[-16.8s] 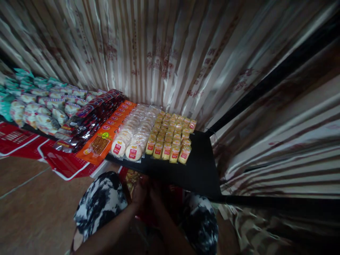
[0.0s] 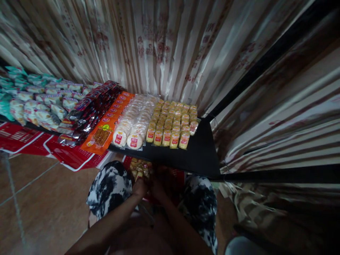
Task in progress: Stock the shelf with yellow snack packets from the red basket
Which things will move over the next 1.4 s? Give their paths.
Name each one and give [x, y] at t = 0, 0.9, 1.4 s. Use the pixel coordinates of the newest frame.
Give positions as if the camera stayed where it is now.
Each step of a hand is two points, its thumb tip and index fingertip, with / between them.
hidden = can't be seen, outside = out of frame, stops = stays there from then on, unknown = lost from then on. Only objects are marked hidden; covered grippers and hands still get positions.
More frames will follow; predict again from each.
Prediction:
yellow snack packet: hidden [155, 187] [193, 170]
left hand: [146, 185]/[148, 184] [152, 187]/[156, 189] [187, 161]/[192, 160]
right hand: [148, 182]/[144, 184] [163, 198]/[159, 179] [193, 174]/[190, 170]

